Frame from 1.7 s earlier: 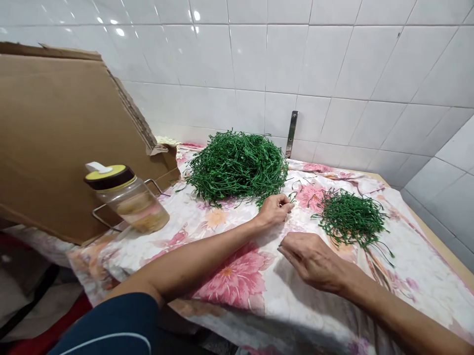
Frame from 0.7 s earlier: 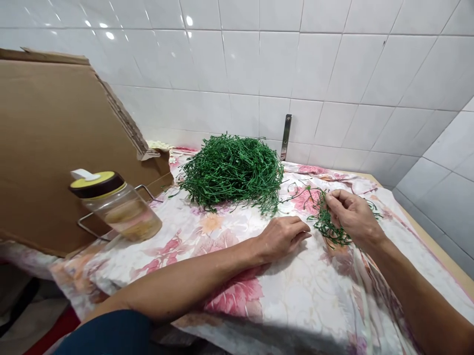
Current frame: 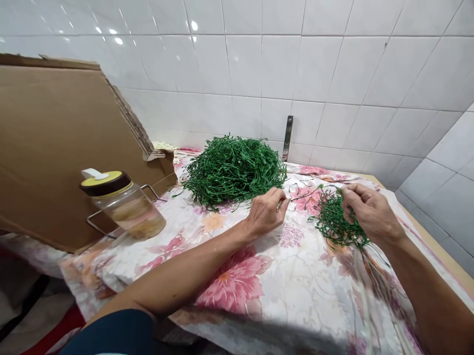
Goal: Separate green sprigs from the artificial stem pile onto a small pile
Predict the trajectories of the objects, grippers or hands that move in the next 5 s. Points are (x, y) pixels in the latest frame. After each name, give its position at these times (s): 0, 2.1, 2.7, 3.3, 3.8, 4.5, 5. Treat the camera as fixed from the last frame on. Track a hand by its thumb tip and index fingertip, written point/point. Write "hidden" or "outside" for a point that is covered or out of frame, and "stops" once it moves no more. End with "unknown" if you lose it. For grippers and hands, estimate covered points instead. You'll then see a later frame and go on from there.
branched green artificial stem bunch: hidden hidden hidden (239, 168) (279, 213) (335, 236) (346, 252)
left hand: (283, 201)/(284, 201) (275, 209)/(279, 209) (276, 210)/(276, 214) (228, 141)/(233, 152) (274, 190)/(280, 194) (293, 227)/(314, 219) (255, 187)/(267, 182)
right hand: (341, 190)/(343, 200) (445, 196)/(440, 192) (353, 206)/(362, 217) (339, 199)/(340, 203) (313, 206)/(304, 218) (315, 219)/(314, 219) (327, 242)/(325, 247)

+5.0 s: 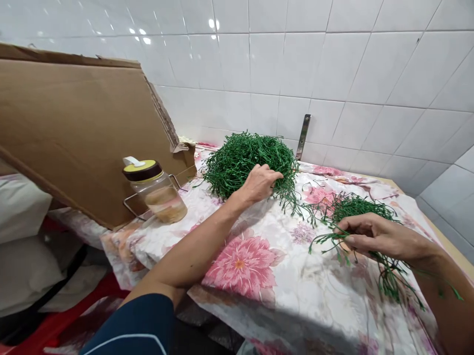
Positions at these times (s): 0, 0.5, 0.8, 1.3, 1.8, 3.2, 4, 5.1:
branched green artificial stem bunch: (363, 251) (354, 235) (350, 224) (334, 226) (318, 228) (319, 225) (305, 214) (309, 211)
left hand: (270, 183)/(282, 179) (289, 180)/(290, 174) (322, 230)/(324, 214) (324, 221)/(314, 222) (306, 195)/(305, 199) (301, 203)/(301, 207) (312, 198)/(304, 206) (309, 194)/(296, 197)
right hand: (344, 240)/(340, 245) (355, 227)/(348, 227) (357, 209)/(351, 207) (339, 202)/(335, 204) (322, 226)/(321, 221) (336, 204)/(337, 207) (321, 221)/(318, 200) (336, 204)/(334, 203)

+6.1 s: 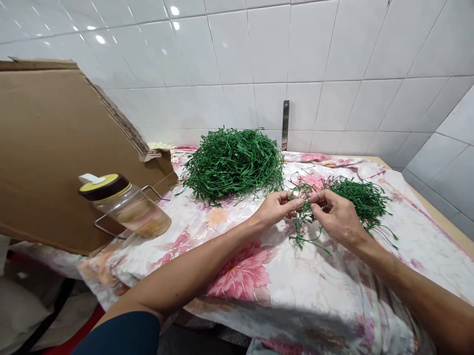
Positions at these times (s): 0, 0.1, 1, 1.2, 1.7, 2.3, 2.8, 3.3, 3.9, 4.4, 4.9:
branched green artificial stem bunch: (304, 215) (305, 217) (298, 206) (299, 205) (306, 203) (307, 207) (307, 206) (303, 208) (299, 212) stops
left hand: (306, 202)/(298, 206) (307, 207)/(300, 205) (298, 194)/(286, 193) (294, 193)/(283, 190) (305, 213)/(308, 210) (304, 207)/(302, 202) (303, 208)/(307, 201) (303, 207)/(306, 205) (300, 202)/(299, 206) (303, 206)/(301, 212) (305, 208)/(302, 212)

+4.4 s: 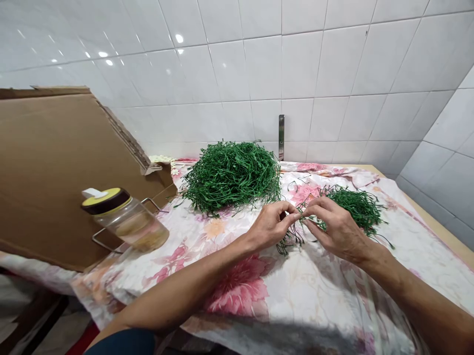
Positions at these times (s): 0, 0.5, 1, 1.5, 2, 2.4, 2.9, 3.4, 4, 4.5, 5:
branched green artificial stem bunch: (296, 224) (297, 224) (300, 220) (300, 219) (300, 214) (300, 215) (301, 214) (288, 217) (295, 230) (296, 234) (296, 230)
left hand: (299, 215)/(297, 220) (301, 217)/(298, 221) (299, 217)/(299, 218) (299, 218)/(300, 218) (301, 222)/(298, 223) (299, 222)/(297, 222) (296, 224)/(296, 225) (288, 208)/(290, 213) (302, 215)/(299, 220) (308, 216)/(302, 223) (301, 216)/(299, 221)
right hand: (309, 221)/(302, 217) (310, 222)/(306, 218) (303, 219)/(309, 225) (304, 217)/(308, 224) (303, 220)/(311, 229) (303, 221)/(310, 227) (307, 220)/(313, 226) (326, 203)/(328, 208) (338, 194)/(334, 190) (308, 218)/(309, 220) (308, 217)/(307, 219)

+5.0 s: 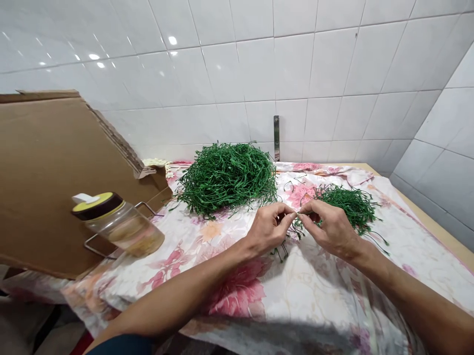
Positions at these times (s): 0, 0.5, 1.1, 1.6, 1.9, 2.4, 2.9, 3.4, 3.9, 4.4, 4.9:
left hand: (296, 215)/(295, 221) (293, 217)/(294, 221) (295, 212)/(292, 217) (297, 214)/(296, 209) (295, 211)/(295, 207) (298, 216)/(297, 211) (294, 213)/(293, 220) (299, 213)/(293, 222) (299, 216)/(294, 222) (300, 215)/(292, 223) (296, 213)/(293, 219)
right hand: (303, 216)/(302, 218) (301, 217)/(298, 222) (349, 182)/(344, 177) (331, 197)/(323, 191) (301, 217)/(299, 214) (300, 214)/(302, 218) (307, 212)/(307, 216) (301, 216)/(297, 216) (301, 217)/(302, 219) (302, 216)/(301, 219) (330, 193)/(329, 195)

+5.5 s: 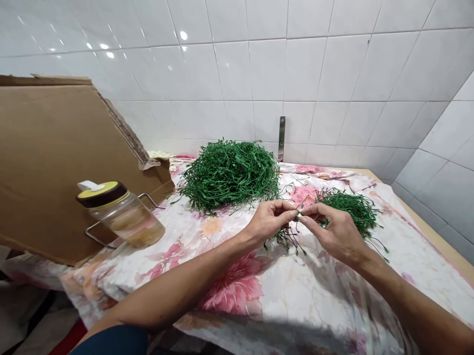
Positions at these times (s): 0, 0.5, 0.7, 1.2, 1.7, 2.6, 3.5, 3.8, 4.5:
branched green artificial stem bunch: (287, 233) (290, 234) (288, 235) (290, 231) (284, 231) (290, 233) (286, 235) (280, 238) (287, 238)
left hand: (302, 214)/(297, 215) (298, 216)/(299, 220) (298, 217)/(299, 221) (293, 219)/(293, 225) (296, 209)/(294, 215) (301, 216)/(299, 216) (304, 228)/(299, 224) (300, 232)/(294, 231) (300, 232)/(293, 235)
right hand: (302, 220)/(302, 217) (304, 220)/(305, 221) (301, 219)/(303, 222) (305, 219)/(305, 224) (341, 194)/(342, 194) (300, 219)/(300, 228) (302, 225)/(304, 227) (301, 228)/(302, 230) (302, 225)/(304, 228)

